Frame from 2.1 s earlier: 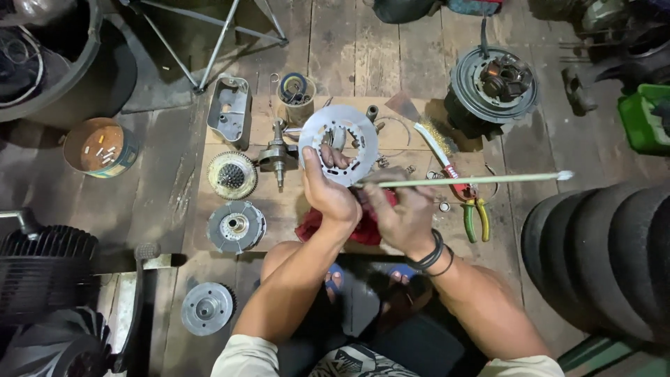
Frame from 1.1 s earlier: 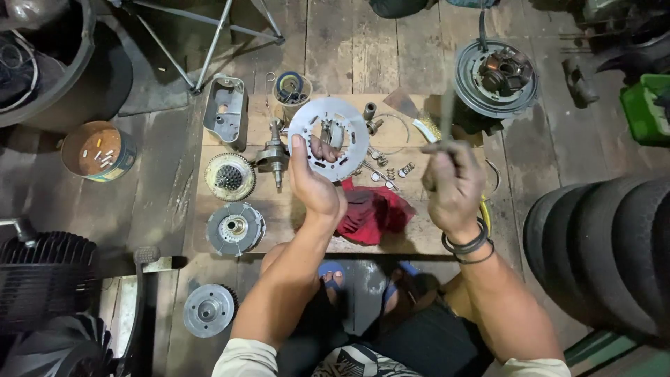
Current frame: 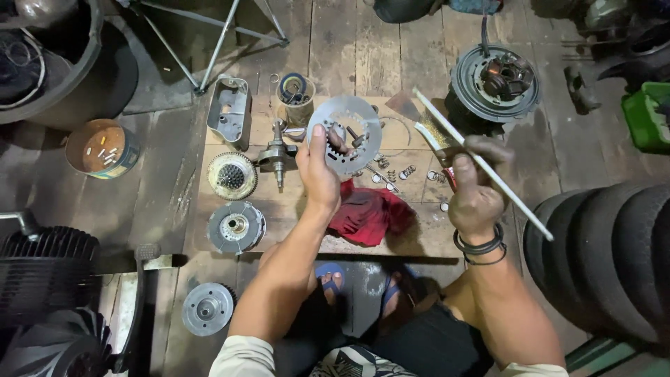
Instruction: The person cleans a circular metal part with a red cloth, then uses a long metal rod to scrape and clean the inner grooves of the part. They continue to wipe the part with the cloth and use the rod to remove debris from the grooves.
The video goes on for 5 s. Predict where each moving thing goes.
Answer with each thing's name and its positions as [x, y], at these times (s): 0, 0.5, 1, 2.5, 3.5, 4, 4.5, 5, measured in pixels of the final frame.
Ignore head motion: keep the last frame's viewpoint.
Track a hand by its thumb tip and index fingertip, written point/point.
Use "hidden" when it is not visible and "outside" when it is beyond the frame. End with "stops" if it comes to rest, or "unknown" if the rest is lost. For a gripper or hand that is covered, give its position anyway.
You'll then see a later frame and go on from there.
slotted metal clutch plate ring: [343, 136] [341, 136] [337, 137] [344, 143] [337, 139] [338, 141] [336, 134] [364, 130]
long thin metal rod: [482, 163] [491, 189] [480, 159] [472, 176] [484, 177] [470, 194] [490, 184] [410, 139]
left hand: [315, 126]/[336, 145] [308, 126]/[324, 147] [308, 128]/[323, 149] [309, 137]/[330, 156] [296, 131]/[317, 151] [297, 133]/[316, 152] [301, 129]/[316, 141] [325, 125]/[364, 148]
right hand: [467, 155]/[469, 144] [448, 154]/[458, 152] [400, 158]/[391, 153] [385, 180]/[381, 177] [400, 169]/[397, 168] [382, 179]/[381, 178] [404, 167]/[393, 163] [403, 141]/[403, 136]

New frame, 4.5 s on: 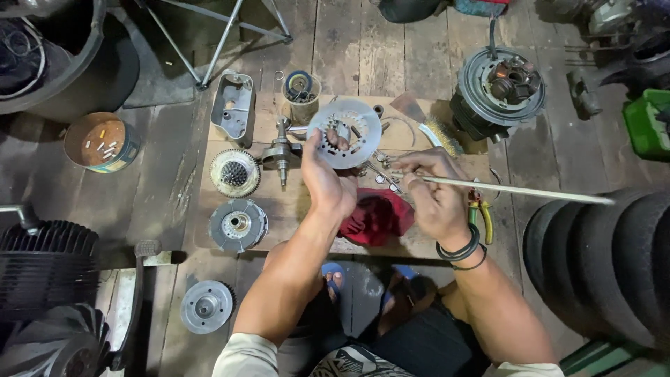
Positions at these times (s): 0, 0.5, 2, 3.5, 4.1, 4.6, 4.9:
slotted metal clutch plate ring: [343, 134] [372, 131] [351, 154] [356, 160] [356, 162] [363, 165] [365, 166]
long thin metal rod: [498, 188] [418, 141] [421, 158] [427, 167] [435, 174] [442, 180] [443, 181]
left hand: [309, 128]/[324, 140] [333, 124]/[371, 148] [348, 131]/[341, 128] [359, 142]/[356, 138] [357, 141]/[350, 137] [366, 144]/[358, 138] [373, 150]/[367, 144]
right hand: [411, 169]/[400, 164] [411, 143]/[411, 138] [438, 161]/[422, 143] [400, 157]/[387, 141] [411, 160]/[401, 143] [404, 155]/[397, 146] [405, 153]/[396, 145]

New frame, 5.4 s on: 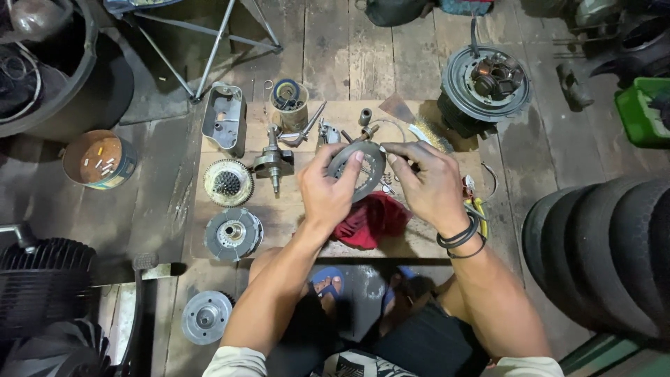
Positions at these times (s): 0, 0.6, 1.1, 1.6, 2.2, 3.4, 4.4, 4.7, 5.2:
left hand: [358, 155]/[354, 150] [366, 158]/[363, 153] stops

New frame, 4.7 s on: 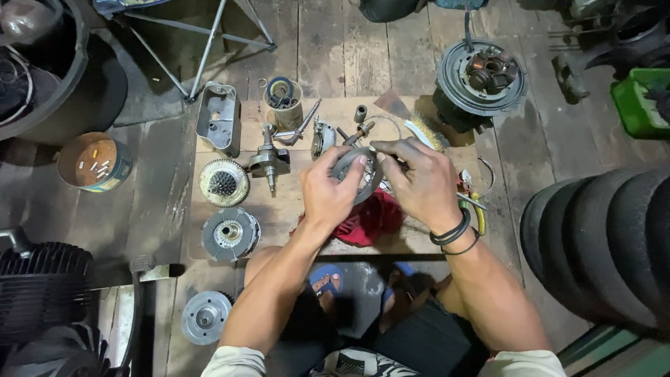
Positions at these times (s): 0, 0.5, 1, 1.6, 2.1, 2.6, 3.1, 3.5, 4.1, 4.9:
slotted metal clutch plate ring: [355, 175] [355, 176] [354, 176] [352, 172] [348, 170] [339, 167] [349, 170] [351, 171] stops
left hand: [360, 160]/[360, 154] [359, 160]/[358, 155] [361, 161]/[358, 154] [357, 157]/[354, 152] [352, 154]/[349, 152] [330, 144]/[323, 140] [354, 156]/[347, 153] [357, 157]/[352, 156] [360, 158]/[356, 155] [361, 158]/[358, 159]
right hand: [384, 159]/[373, 151] [384, 160]/[373, 153] [386, 161]/[373, 153] [386, 155]/[377, 151] [387, 155]/[377, 150] [407, 149]/[398, 141] [388, 154]/[381, 146] [384, 155]/[377, 149] [384, 154]/[378, 149] [389, 155]/[383, 150]

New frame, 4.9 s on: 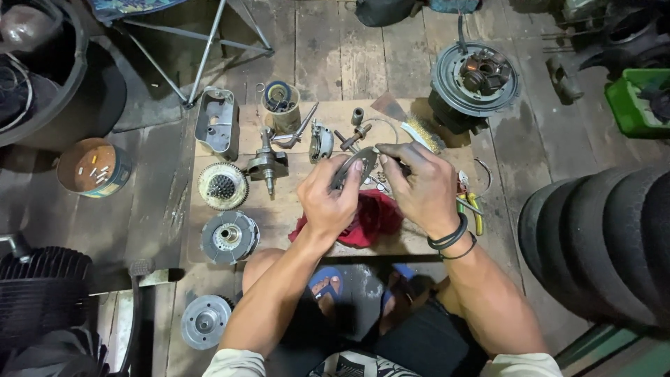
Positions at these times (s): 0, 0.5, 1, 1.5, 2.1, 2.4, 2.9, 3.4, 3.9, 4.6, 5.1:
slotted metal clutch plate ring: [352, 172] [350, 171] [351, 172] [352, 171] [351, 173] [340, 167] [342, 182] [294, 178] [294, 178] [308, 184] [308, 173]
long thin metal rod: [428, 181] [427, 181] [427, 182] [427, 182] [433, 153] [420, 158] [401, 165] [411, 154] [375, 167] [375, 174] [393, 170]
left hand: [357, 161]/[355, 161] [357, 160]/[354, 159] [358, 161]/[355, 160] [358, 161]/[355, 161] [352, 159]/[345, 152] [333, 143]/[328, 144] [342, 163]/[336, 155] [277, 158]/[271, 147] [266, 169]/[266, 161] [292, 169]/[295, 166] [295, 163]/[299, 165]
right hand: [385, 157]/[379, 153] [385, 156]/[379, 151] [385, 155]/[378, 151] [387, 157]/[381, 151] [416, 136]/[406, 131] [424, 132]/[422, 152] [362, 157]/[359, 151] [387, 150]/[386, 152] [349, 155]/[343, 152] [348, 166]/[343, 162] [372, 147]/[354, 149]

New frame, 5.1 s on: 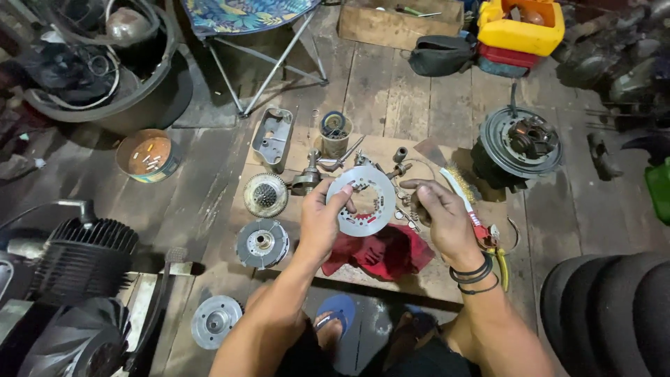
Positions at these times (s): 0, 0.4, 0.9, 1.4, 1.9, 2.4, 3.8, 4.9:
slotted metal clutch plate ring: [361, 200] [362, 197] [374, 212] [376, 217] [375, 217] [375, 219] [382, 226] [378, 226]
long thin metal rod: [438, 212] [495, 225] [500, 242] [463, 249] [477, 226] [474, 229] [479, 228] [481, 226]
left hand: [351, 189]/[354, 191] [353, 185]/[357, 187] [369, 200]/[374, 203] [370, 203]/[374, 207] [372, 204]/[376, 208] [371, 204]/[375, 210] [380, 212]/[381, 220] [375, 210]/[375, 219]
right hand: [422, 188]/[404, 186] [518, 172]/[523, 146] [427, 189]/[411, 181] [412, 200]/[405, 196] [415, 189]/[421, 203] [407, 192]/[413, 204] [414, 189]/[416, 204] [409, 194]/[412, 206]

